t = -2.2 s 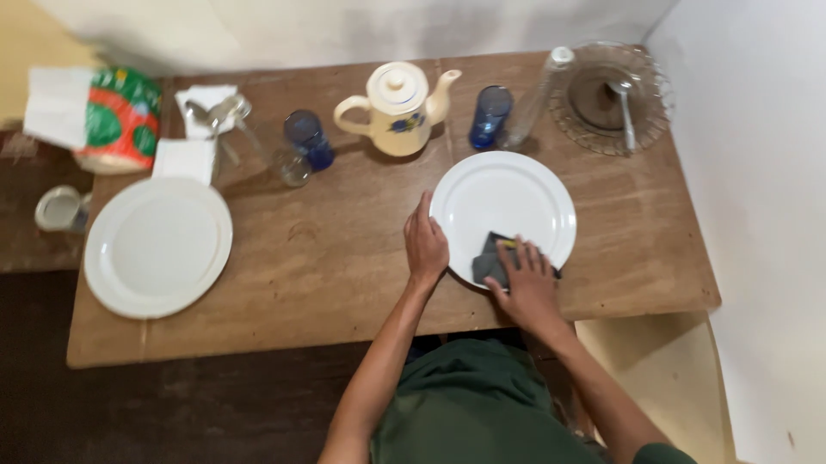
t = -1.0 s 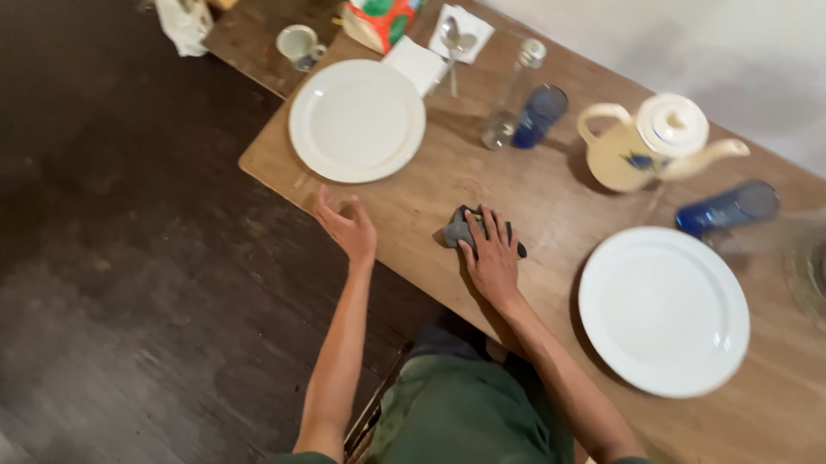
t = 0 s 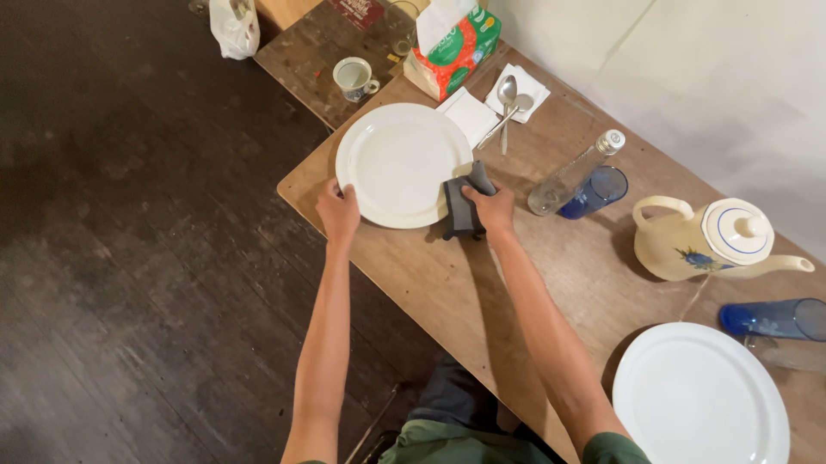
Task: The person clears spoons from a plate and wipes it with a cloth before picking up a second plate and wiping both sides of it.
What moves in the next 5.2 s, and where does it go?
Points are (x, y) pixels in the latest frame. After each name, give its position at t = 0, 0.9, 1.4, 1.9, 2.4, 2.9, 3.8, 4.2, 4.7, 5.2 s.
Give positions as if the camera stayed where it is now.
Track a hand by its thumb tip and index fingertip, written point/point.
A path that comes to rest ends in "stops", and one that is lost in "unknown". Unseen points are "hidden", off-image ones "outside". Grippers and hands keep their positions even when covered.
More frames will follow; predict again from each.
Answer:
dark grey cloth with yellow trim: (466, 202) (561, 309) (570, 357) (628, 401) (694, 462) (774, 412) outside outside (720, 354) outside
large white plate: (404, 165) (451, 256) (574, 343) (631, 386) (648, 399) (657, 419) (701, 413) (680, 408) (693, 432) (704, 417)
left hand: (350, 186)/(343, 177) (376, 273)/(382, 256) (487, 326)/(498, 313) (552, 356)/(551, 331) outside (749, 442)/outside outside outside (697, 390)/(749, 344) outside
right hand: (464, 189)/(474, 185) (565, 296)/(572, 287) (642, 399)/(682, 368) (728, 449)/(689, 402) outside/(719, 435) outside/(733, 452) outside/(763, 446) outside/(761, 461) outside outside/(767, 456)

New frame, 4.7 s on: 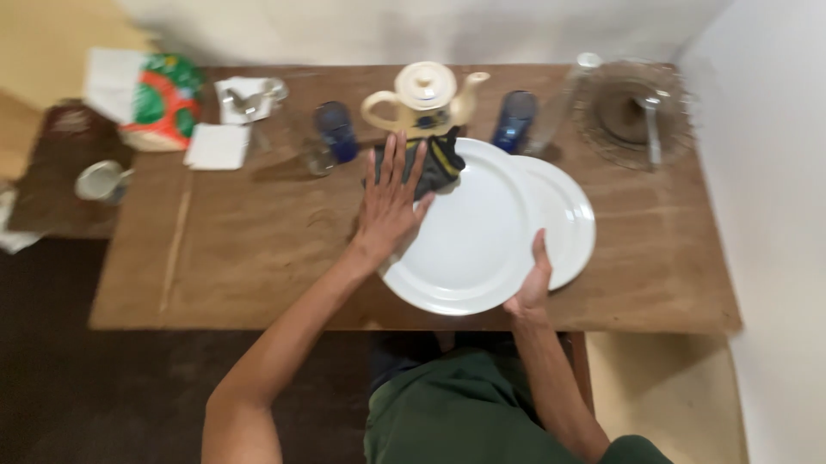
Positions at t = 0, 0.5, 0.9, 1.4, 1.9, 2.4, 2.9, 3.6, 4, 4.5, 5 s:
dark grey cloth with yellow trim: (421, 164) (447, 265) (513, 228) (426, 147) (383, 217) (471, 238) (438, 167) (385, 200) (427, 160) (422, 165) (380, 208)
large white plate: (452, 227) (452, 212) (447, 216) (451, 229) (440, 223) (432, 222) (441, 244) (455, 230) (439, 247) (431, 246) (457, 219)
left hand: (436, 198)/(422, 143) (474, 352)/(465, 261) (525, 308)/(530, 220) (456, 193)/(433, 128) (413, 262)/(384, 209) (485, 281)/(492, 227) (459, 178)/(441, 148) (394, 182)/(382, 169) (498, 161)/(479, 161) (494, 157)/(472, 152) (384, 189)/(360, 182)
right hand: (543, 231)/(514, 212) (541, 224)/(507, 205) (549, 237)/(514, 216) (538, 230)/(509, 213) (523, 221)/(496, 204) (533, 227)/(492, 211) (533, 243)/(499, 226) (535, 233)/(513, 212) (528, 240)/(500, 224) (522, 235)/(498, 219) (532, 227)/(511, 203)

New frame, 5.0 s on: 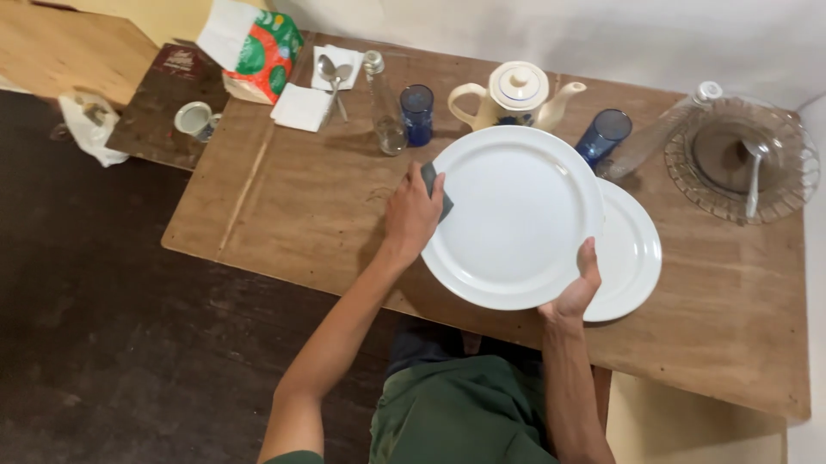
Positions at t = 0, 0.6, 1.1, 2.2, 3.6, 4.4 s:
dark grey cloth with yellow trim: (435, 191) (530, 157) (491, 147) (458, 176) (531, 176) (442, 209)
large white plate: (510, 217) (476, 228) (492, 229) (469, 261) (465, 236) (526, 212)
left hand: (443, 172)/(421, 162) (599, 195)/(578, 185) (522, 149)/(502, 128) (472, 179)/(470, 171) (587, 209)/(565, 194) (447, 187)/(432, 179)
right hand: (589, 239)/(570, 212) (570, 243)/(549, 221) (583, 247)/(563, 226) (558, 232)/(539, 233) (558, 244)/(534, 233) (602, 247)/(586, 227)

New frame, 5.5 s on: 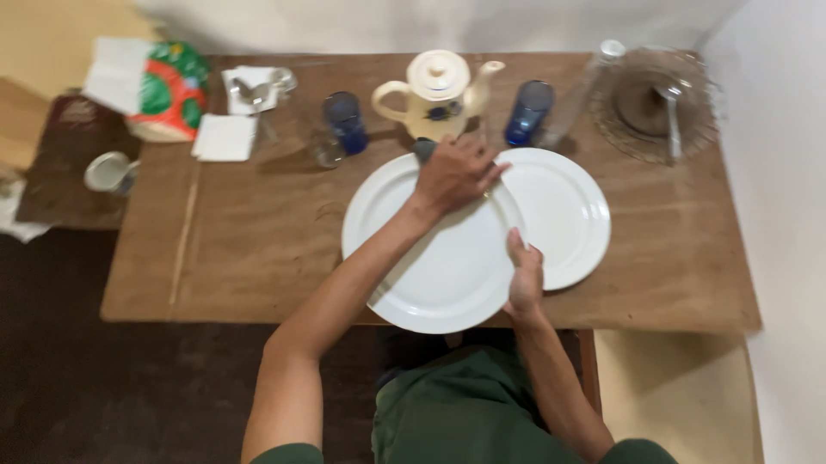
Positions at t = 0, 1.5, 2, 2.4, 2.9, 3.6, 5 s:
dark grey cloth with yellow trim: (434, 155) (473, 172) (393, 172) (382, 213) (470, 259) (432, 181) (430, 257)
large white plate: (434, 242) (430, 248) (450, 238) (464, 225) (464, 220) (476, 224) (480, 219)
left hand: (503, 169)/(485, 162) (538, 214)/(514, 206) (397, 182)/(386, 160) (404, 252)/(404, 218) (480, 308)/(494, 249) (436, 215)/(446, 158) (444, 303)/(449, 251)
right hand: (516, 232)/(495, 225) (516, 236)/(494, 228) (528, 231)/(506, 219) (543, 228)/(520, 214) (554, 231)/(522, 216) (569, 235)/(541, 218) (562, 237)/(538, 216)

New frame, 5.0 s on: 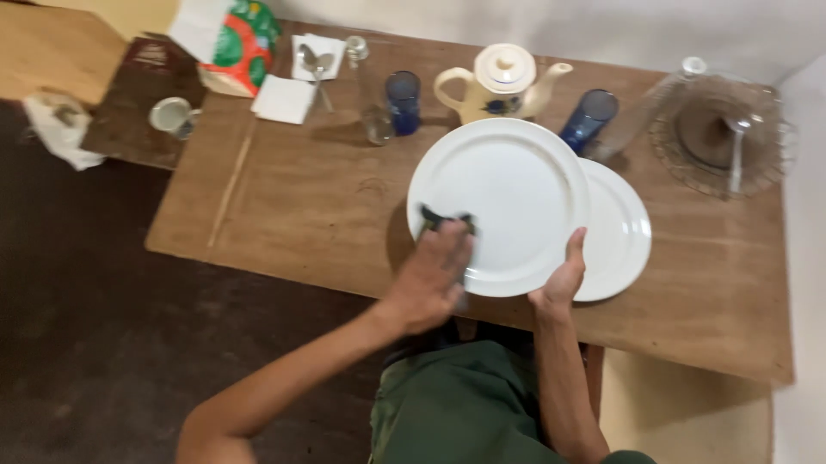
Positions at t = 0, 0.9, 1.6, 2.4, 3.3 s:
dark grey cloth with yellow trim: (447, 238) (411, 184) (498, 184) (331, 236) (312, 221)
large white plate: (498, 206) (474, 214) (432, 234) (398, 213) (370, 208)
left hand: (456, 285)/(467, 234) (424, 205)/(416, 151) (518, 207)/(521, 157) (328, 217)/(317, 219) (309, 204)/(296, 207)
right hand: (580, 230)/(556, 208) (566, 224)/(539, 207) (526, 223)/(497, 211) (471, 204)/(457, 201) (427, 202)/(429, 199)

